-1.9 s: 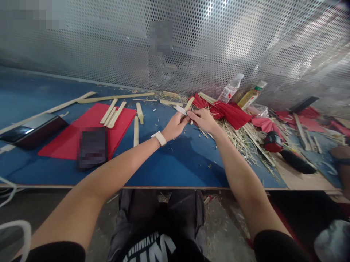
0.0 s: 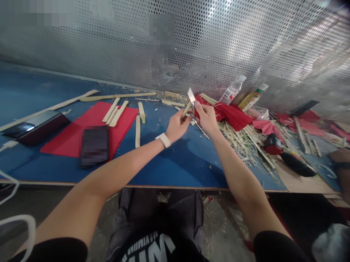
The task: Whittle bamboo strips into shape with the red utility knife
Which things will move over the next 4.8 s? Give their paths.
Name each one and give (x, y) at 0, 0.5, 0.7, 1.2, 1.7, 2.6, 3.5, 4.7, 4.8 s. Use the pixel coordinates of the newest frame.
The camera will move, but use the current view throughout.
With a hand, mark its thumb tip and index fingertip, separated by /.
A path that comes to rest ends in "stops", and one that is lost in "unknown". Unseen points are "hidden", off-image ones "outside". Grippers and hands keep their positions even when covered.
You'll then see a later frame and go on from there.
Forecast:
red utility knife: (194, 103) (189, 112) (186, 114) (187, 114) (187, 113) (188, 112) (187, 111) (197, 107) (198, 107)
left hand: (192, 115)/(192, 115) (186, 113)/(191, 109) (187, 118)/(192, 112) (192, 117)/(195, 111) (190, 117)/(192, 113) (190, 115)/(183, 121) (189, 114)/(183, 120) unknown
right hand: (196, 100)/(193, 117) (189, 108)/(191, 122) (186, 111)/(192, 125) (187, 111)/(194, 123) (187, 110)/(193, 122) (188, 109)/(193, 122) (188, 106)/(191, 120) (201, 97)/(193, 114) (202, 97)/(194, 114)

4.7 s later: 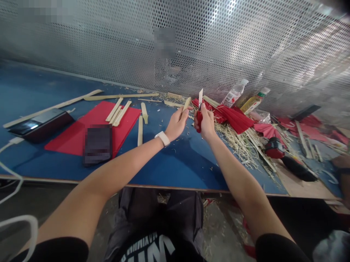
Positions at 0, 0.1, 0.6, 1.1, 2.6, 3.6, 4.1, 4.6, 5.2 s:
red utility knife: (200, 109) (200, 109) (199, 111) (191, 113) (207, 102) (196, 106) (198, 106) (199, 105) (194, 110)
bamboo strip with rounded tip: (185, 107) (185, 107) (186, 108) (189, 108) (187, 110) (176, 105) (172, 95) (164, 91) (179, 104)
right hand: (205, 99)/(195, 116) (205, 99)/(196, 115) (202, 100)/(194, 117) (190, 110)/(196, 123) (207, 96)/(200, 113) (197, 103)/(196, 119) unknown

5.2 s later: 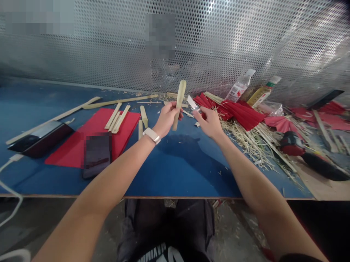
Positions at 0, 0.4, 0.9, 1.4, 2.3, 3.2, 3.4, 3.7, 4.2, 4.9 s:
red utility knife: (196, 109) (196, 113) (193, 117) (190, 118) (190, 117) (199, 109) (193, 118) (182, 136) (178, 138) (181, 134)
bamboo strip with rounded tip: (179, 104) (182, 105) (188, 107) (190, 108) (189, 107) (161, 87) (160, 87) (155, 87) (157, 88) (160, 92)
left hand: (179, 108)/(179, 106) (184, 115)/(185, 111) (191, 118)/(190, 119) (195, 121)/(187, 127) (195, 121)/(189, 124) (172, 88)/(169, 98) (167, 86)/(166, 97) (161, 81)/(163, 97) (165, 86)/(163, 98) (169, 93)/(165, 102)
right hand: (192, 110)/(200, 119) (191, 115)/(200, 120) (191, 119)/(196, 123) (191, 117)/(197, 127) (190, 116)/(197, 126) (193, 110)/(202, 120) (185, 127)/(191, 128) (181, 143)/(186, 143) (183, 141)/(182, 140) (181, 142)/(181, 142)

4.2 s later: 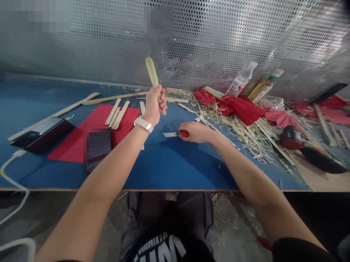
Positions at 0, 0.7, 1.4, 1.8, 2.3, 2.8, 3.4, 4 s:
red utility knife: (178, 134) (180, 129) (186, 126) (217, 100) (209, 146) (298, 157) (255, 108) (190, 105)
bamboo strip with rounded tip: (155, 83) (159, 87) (160, 87) (161, 88) (162, 87) (165, 88) (168, 91) (179, 97)
left hand: (163, 80)/(162, 93) (168, 88)/(164, 97) (169, 88)/(165, 97) (170, 89)/(166, 98) (173, 86)/(168, 97) (174, 88)/(169, 97) (179, 88)/(173, 100) (181, 101)/(181, 105)
right hand: (182, 136)/(181, 136) (180, 137)/(181, 138) (187, 131)/(185, 132) (211, 108)/(209, 105) (209, 157)/(215, 153) (272, 149)/(277, 145) (232, 111)/(234, 116) (189, 104)/(191, 113)

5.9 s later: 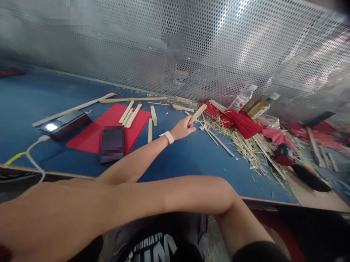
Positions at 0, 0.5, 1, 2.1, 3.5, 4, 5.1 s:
red utility knife: hidden hidden (191, 111) (198, 120) (198, 114) (215, 107) (199, 120)
bamboo strip with rounded tip: (196, 116) (196, 114) (192, 105) (198, 111) (195, 110) (202, 114) (198, 112)
left hand: (195, 128)/(194, 124) (195, 127)/(193, 123) (192, 116)/(190, 118) (200, 121)/(194, 123) (197, 119)/(191, 122) (207, 120)/(195, 128) (199, 123)/(195, 122)

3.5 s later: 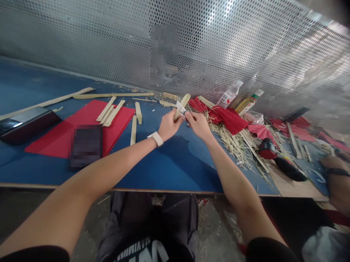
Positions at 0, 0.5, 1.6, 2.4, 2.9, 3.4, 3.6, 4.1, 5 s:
red utility knife: (185, 111) (202, 103) (186, 117) (185, 112) (186, 109) (187, 109) (197, 107) (192, 107) (187, 116)
bamboo strip with rounded tip: (182, 107) (188, 111) (185, 109) (180, 109) (178, 109) (178, 108) (180, 110) (178, 108) (182, 110)
left hand: (184, 117)/(178, 120) (193, 117)/(182, 125) (186, 120)/(183, 120) (185, 114)/(175, 120) (187, 111)/(173, 120) (186, 111)/(173, 120) (190, 115)/(175, 123) (181, 112)/(179, 116) (187, 120)/(184, 117)
right hand: (184, 110)/(187, 123) (204, 99)/(195, 113) (184, 115)/(191, 126) (185, 109)/(188, 123) (187, 108)/(187, 122) (187, 107)/(186, 121) (199, 102)/(193, 117) (193, 106)/(192, 119) (185, 114)/(193, 126)

